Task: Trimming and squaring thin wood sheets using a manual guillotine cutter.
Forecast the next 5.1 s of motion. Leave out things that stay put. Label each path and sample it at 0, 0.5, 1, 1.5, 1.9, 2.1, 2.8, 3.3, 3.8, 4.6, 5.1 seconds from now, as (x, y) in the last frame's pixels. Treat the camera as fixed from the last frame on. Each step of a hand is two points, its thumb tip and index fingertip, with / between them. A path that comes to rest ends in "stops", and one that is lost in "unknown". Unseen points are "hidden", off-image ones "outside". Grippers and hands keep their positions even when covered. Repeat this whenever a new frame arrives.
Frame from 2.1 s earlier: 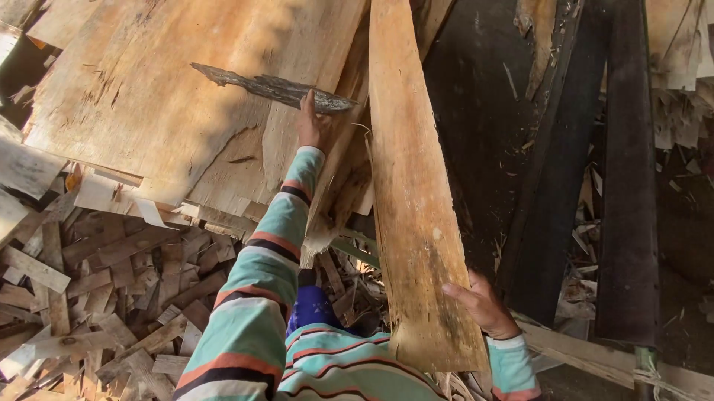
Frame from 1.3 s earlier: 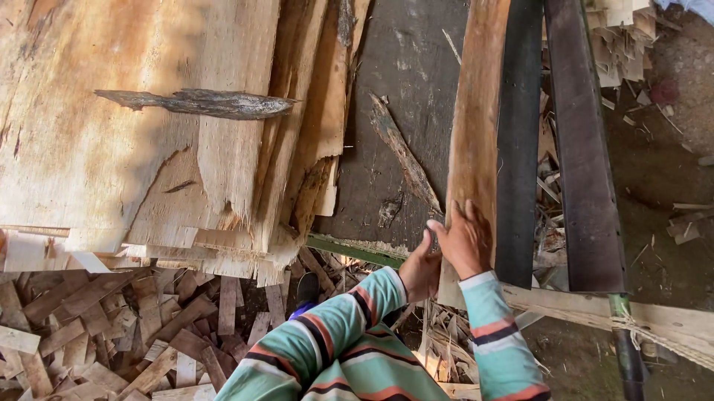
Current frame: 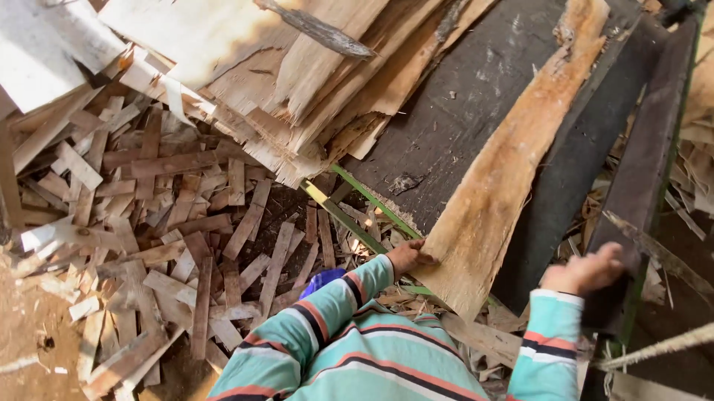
long narrow veneer strip: (513, 162) (516, 173) (558, 201) (572, 178) (580, 179) (578, 183) (571, 187) (575, 181) (551, 192) (532, 187) (480, 171)
green guillotine blade arm with handle: (650, 178) (650, 178) (650, 178) (652, 226) (654, 230) (659, 235) (650, 242) (611, 230) (614, 232) (646, 242) (647, 237)
left hand: (433, 260)/(436, 246) (433, 281)/(439, 263) (456, 290)/(458, 279) (495, 259)/(493, 251) (507, 267)/(499, 244) (506, 261)/(496, 237) (508, 258)/(496, 236) (518, 253)/(506, 238) (466, 270)/(464, 255) (439, 271)/(437, 266) (345, 229)/(355, 239)
right hand: (612, 246)/(609, 250) (465, 268)/(488, 266) (507, 308)/(533, 304) (577, 372)/(585, 358) (581, 376)/(589, 369) (584, 378)/(592, 370) (577, 376)/(579, 371) (524, 353)/(536, 350) (528, 359)/(547, 356) (574, 374)/(585, 374) (570, 369)/(582, 371)

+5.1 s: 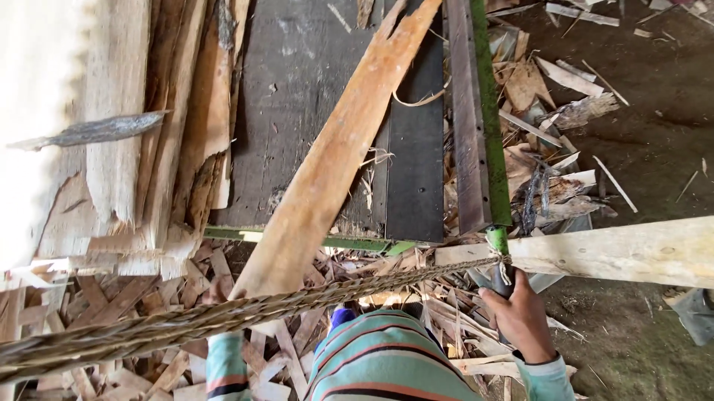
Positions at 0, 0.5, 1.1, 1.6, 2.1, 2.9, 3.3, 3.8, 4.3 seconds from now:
long narrow veneer strip: (340, 145) (333, 154) (262, 174) (270, 154) (249, 152) (205, 195) (228, 184) (273, 168) (267, 149)
green guillotine blade arm with handle: (477, 123) (475, 130) (479, 139) (477, 145) (476, 124) (483, 153) stops
left hand: (249, 280)/(270, 279) (275, 257)/(287, 249) (188, 186)/(177, 181) (197, 148)/(195, 146) (179, 165)/(191, 159) (84, 191)/(91, 181) (163, 163)/(165, 147) (221, 139)/(222, 134) (214, 119)/(210, 113)
right hand: (483, 288)/(500, 279) (480, 293)/(500, 278) (484, 294)/(499, 278) (488, 295)/(501, 275) (476, 290)/(489, 281) (407, 252)/(416, 228) (410, 308)/(413, 295) (412, 319)/(413, 306) (472, 341)/(486, 325)

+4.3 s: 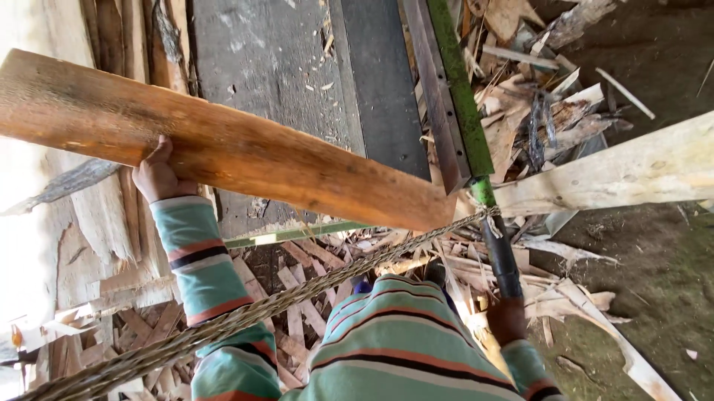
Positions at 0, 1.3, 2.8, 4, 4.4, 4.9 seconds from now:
long narrow veneer strip: (223, 150) (380, 113) (382, 88) (345, 106) (317, 136) (248, 245)
green guillotine blade arm with handle: (448, 100) (437, 84) (417, 94) (411, 81) (419, 83) (404, 85)
left hand: (158, 133)/(155, 128) (393, 234)/(377, 210) (395, 179)/(375, 163) (344, 233)/(338, 221) (293, 254)/(278, 216) (170, 392)/(186, 360)
right hand: (479, 296)/(491, 278) (428, 258)/(418, 244) (435, 257)/(444, 246) (451, 250)/(465, 234) (466, 238)/(451, 238) (330, 151)/(317, 133)

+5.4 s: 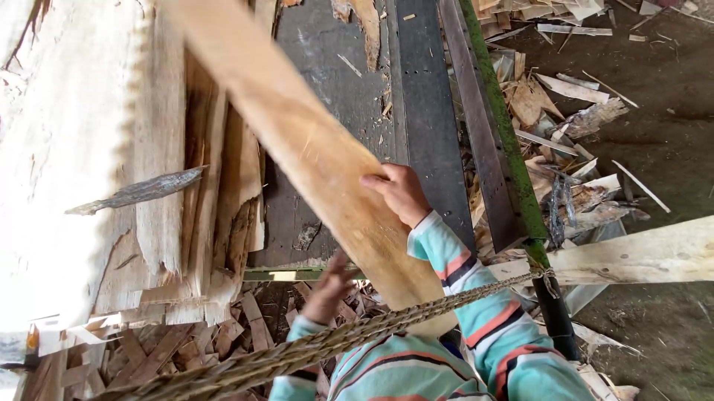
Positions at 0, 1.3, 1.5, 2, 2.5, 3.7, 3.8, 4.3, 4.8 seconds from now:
long narrow veneer strip: (318, 162) (436, 128) (439, 131) (437, 129) (400, 174) (435, 175) (441, 171) (445, 141) (440, 132)
green guillotine blade arm with handle: (492, 134) (491, 128) (493, 130) (478, 137) (482, 139) (491, 126) (493, 125) (489, 129) (501, 119)
left hand: (332, 277)/(339, 251) (442, 198)/(426, 190) (443, 192)/(427, 184) (441, 195)/(425, 185) (380, 269)/(371, 257) (434, 257)/(417, 240) (443, 252)/(419, 225) (447, 217)/(427, 190) (445, 201)/(423, 175)
right hand: (361, 184)/(366, 181) (520, 296)/(534, 281) (525, 297)/(536, 281) (481, 293)/(495, 289) (498, 294)/(512, 287) (523, 291)/(535, 282) (525, 292)/(538, 282) (520, 293)/(539, 280) (538, 288)/(554, 280)

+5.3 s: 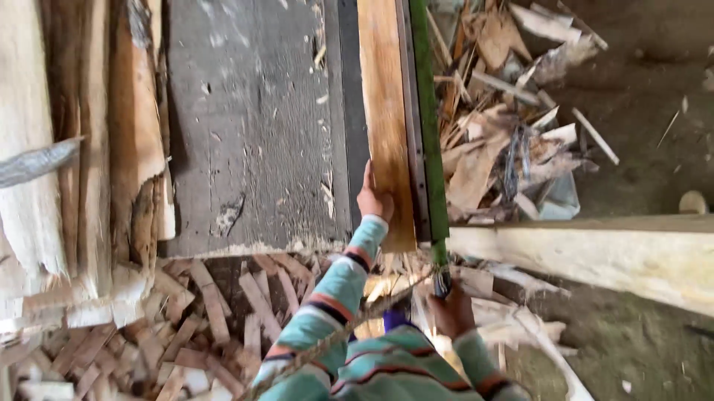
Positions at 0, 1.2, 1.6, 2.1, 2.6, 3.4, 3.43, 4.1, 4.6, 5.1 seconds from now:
long narrow veneer strip: (386, 117) (381, 141) (383, 148) (385, 137) (381, 153) (373, 189) (373, 188) (347, 165) (336, 183) (296, 152)
green guillotine blade arm with handle: (424, 128) (431, 132) (423, 135) (420, 121) (432, 125) (422, 134) (422, 134) (440, 181) (408, 203) (408, 203)
left hand: (385, 198)/(368, 168) (390, 227)/(370, 205) (386, 232)/(372, 210) (390, 238)/(373, 218) (385, 264)/(370, 244) (372, 308)/(362, 292) (372, 308)/(362, 293) (342, 254)/(343, 242) (349, 256)/(349, 249) (310, 227)/(316, 226)
right hand: (429, 306)/(437, 299) (451, 309)/(463, 293) (431, 297)/(444, 284) (423, 291)/(439, 278) (441, 297)/(457, 285) (424, 288)/(438, 286) (423, 288)/(436, 283) (460, 297)/(468, 299) (387, 302)/(385, 281) (442, 331)/(437, 303)

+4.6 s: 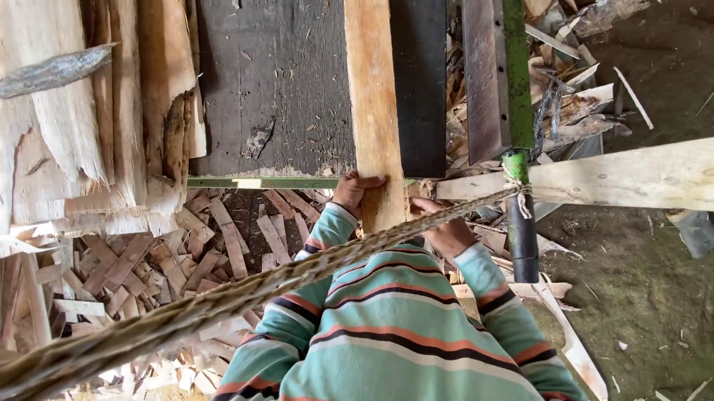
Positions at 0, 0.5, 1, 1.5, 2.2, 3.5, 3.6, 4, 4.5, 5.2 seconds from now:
long narrow veneer strip: (374, 100) (330, 71) (167, 132) hidden hidden hidden hidden hidden hidden hidden
wide veneer sheet: (17, 50) (17, 50) (17, 50) (17, 50) (17, 50) (17, 50) (17, 50) (17, 50) outside outside
left hand: (381, 178)/(380, 172) (339, 153)/(345, 154) (258, 213)/(253, 206) (117, 184)/(101, 193) (121, 166)/(110, 177) (113, 191)/(89, 210) (99, 195)/(73, 221) (61, 196)/(58, 201) (67, 187)/(64, 190) (41, 199)/(39, 189)
right hand: (418, 221)/(418, 200) (462, 264)/(459, 238) (419, 226)/(413, 220) (401, 226)/(395, 220) (385, 228)/(378, 221) (412, 237)/(410, 225) (416, 239)/(414, 228) (311, 244)/(314, 229) (74, 175)/(103, 141) (131, 169)/(143, 155)

